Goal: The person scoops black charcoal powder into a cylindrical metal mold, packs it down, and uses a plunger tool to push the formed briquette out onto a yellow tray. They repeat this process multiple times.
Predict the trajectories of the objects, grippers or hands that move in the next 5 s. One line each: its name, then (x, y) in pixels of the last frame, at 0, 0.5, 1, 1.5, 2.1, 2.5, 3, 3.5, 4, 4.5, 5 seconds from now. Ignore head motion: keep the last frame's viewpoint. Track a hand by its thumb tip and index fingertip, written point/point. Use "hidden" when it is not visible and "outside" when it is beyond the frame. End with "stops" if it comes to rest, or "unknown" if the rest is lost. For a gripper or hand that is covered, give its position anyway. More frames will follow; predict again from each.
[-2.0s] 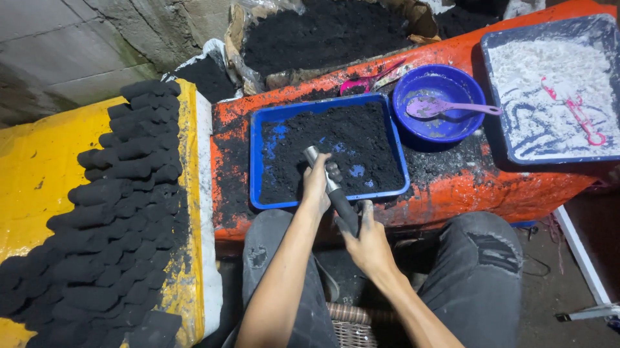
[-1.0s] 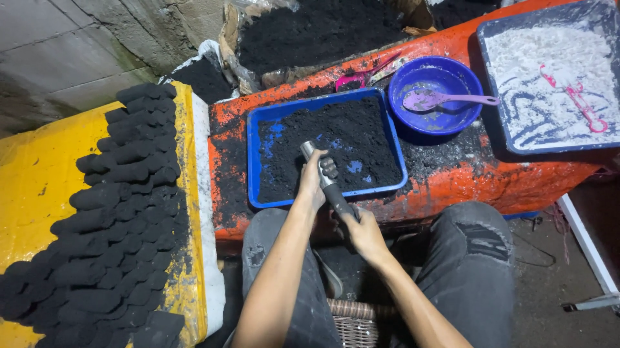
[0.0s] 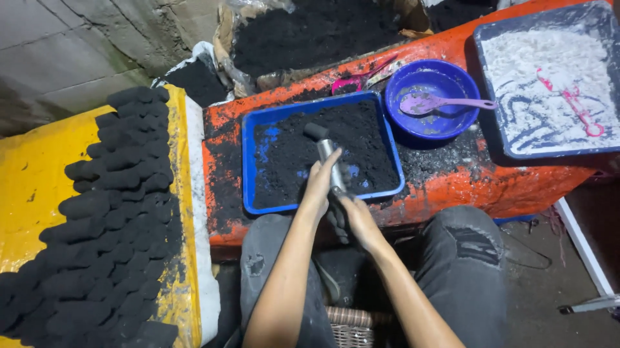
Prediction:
cylindrical metal mold: (331, 165) (370, 142) (374, 141) (375, 141) (359, 149) (356, 157) (354, 159) (354, 160) (354, 158) (352, 159) (346, 160)
black plunger rod: (340, 213) (374, 190) (376, 187) (378, 188) (370, 186) (369, 190) (365, 191) (367, 192) (365, 190) (364, 192) (360, 194)
black charcoal briquette: (316, 130) (316, 130) (321, 125) (307, 108) (277, 146) (171, 161) outside (26, 275) (50, 247) hidden hidden
left hand: (349, 142)/(333, 155) (330, 143)/(300, 112) (331, 133)/(306, 106) (321, 121)/(277, 96) (291, 152)/(257, 133) (192, 171)/(150, 128) (10, 272)/outside (42, 276)/outside (63, 249)/(5, 225) (20, 164)/outside (329, 153)/(306, 142)
right hand: (329, 196)/(328, 202) (372, 167)/(371, 174) (373, 168)/(366, 176) (374, 170)/(369, 174) (359, 183)/(367, 175) (359, 186)/(365, 184) (356, 188)/(363, 186) (356, 190)/(362, 188) (356, 190)/(362, 185) (354, 188)/(360, 188) (351, 193)/(355, 183)

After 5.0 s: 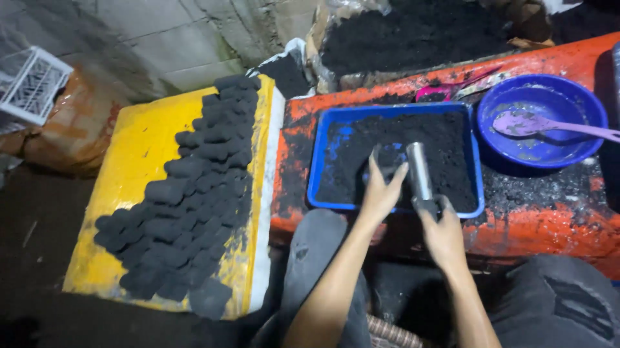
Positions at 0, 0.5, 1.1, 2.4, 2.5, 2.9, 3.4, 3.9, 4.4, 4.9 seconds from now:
cylindrical metal mold: (419, 171) (405, 171) (398, 168) (401, 157) (409, 156) (412, 156) (406, 176) (393, 172) (394, 179) (353, 130)
black plunger rod: (428, 210) (413, 196) (430, 197) (463, 145) (475, 143) (484, 144) (478, 155) (463, 153) (463, 162) (463, 146)
left hand: (404, 162)/(381, 147) (412, 153)/(392, 143) (395, 149)/(387, 150) (390, 148)/(391, 151) (393, 147)/(396, 151) (401, 158)/(377, 146) (405, 183)/(402, 174) (388, 184)/(388, 176) (390, 192)/(388, 188) (362, 141)/(334, 127)
right hand: (418, 206)/(425, 197) (406, 205)/(410, 195) (437, 223)/(439, 202) (493, 138)/(495, 147) (510, 133)/(511, 143) (504, 131)/(517, 137) (499, 139)/(508, 146) (495, 146)/(501, 154) (512, 153)/(509, 167) (488, 155)/(511, 138)

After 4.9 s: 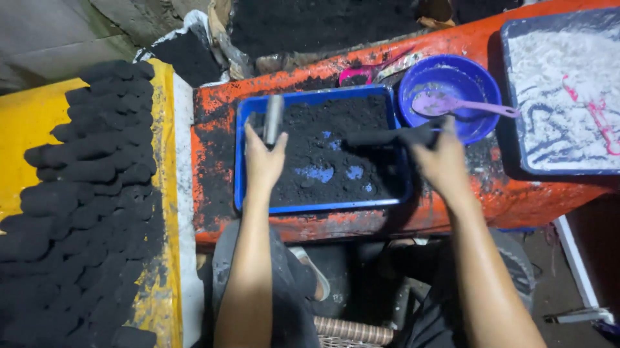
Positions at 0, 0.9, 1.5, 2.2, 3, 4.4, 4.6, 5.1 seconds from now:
cylindrical metal mold: (273, 120) (253, 119) stops
black plunger rod: (390, 138) (348, 118) stops
left hand: (284, 134)/(250, 119) (308, 169)/(299, 145) (313, 166)/(315, 156) (322, 154)/(303, 122) (303, 126)/(298, 131) (336, 161)/(329, 123) (324, 144)/(320, 121) (297, 117)/(286, 103)
right hand: (411, 139)/(430, 120) (327, 164)/(316, 143) (337, 150)/(337, 143) (328, 163)/(330, 126) (339, 139)/(338, 136) (330, 175)/(330, 135) (330, 153)/(331, 121) (361, 151)/(363, 113)

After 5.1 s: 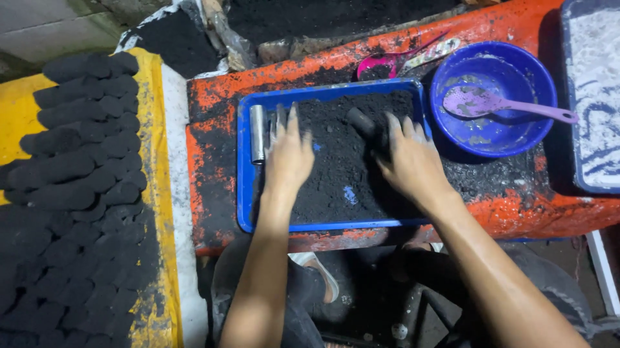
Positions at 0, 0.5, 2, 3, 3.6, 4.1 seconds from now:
black plunger rod: (378, 135) (341, 167) (306, 110) (332, 119) (348, 132) (348, 132)
left hand: (311, 131)/(297, 112) (307, 122)/(292, 112) (301, 129)/(273, 106) (327, 140)/(313, 115) (334, 188)/(296, 171) (339, 150)/(315, 145)
right hand: (384, 166)/(388, 122) (369, 184)/(350, 147) (331, 168)/(318, 147) (389, 167)/(393, 150) (367, 204)/(383, 159) (348, 174)/(349, 149)

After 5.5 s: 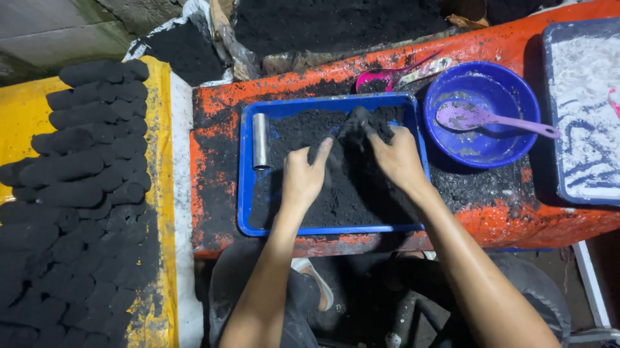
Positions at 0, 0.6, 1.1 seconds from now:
left hand: (324, 139)/(325, 157) (305, 140)/(296, 144) (331, 142)/(325, 132)
right hand: (372, 135)/(373, 144) (369, 174)/(370, 135) (337, 187)/(352, 143)

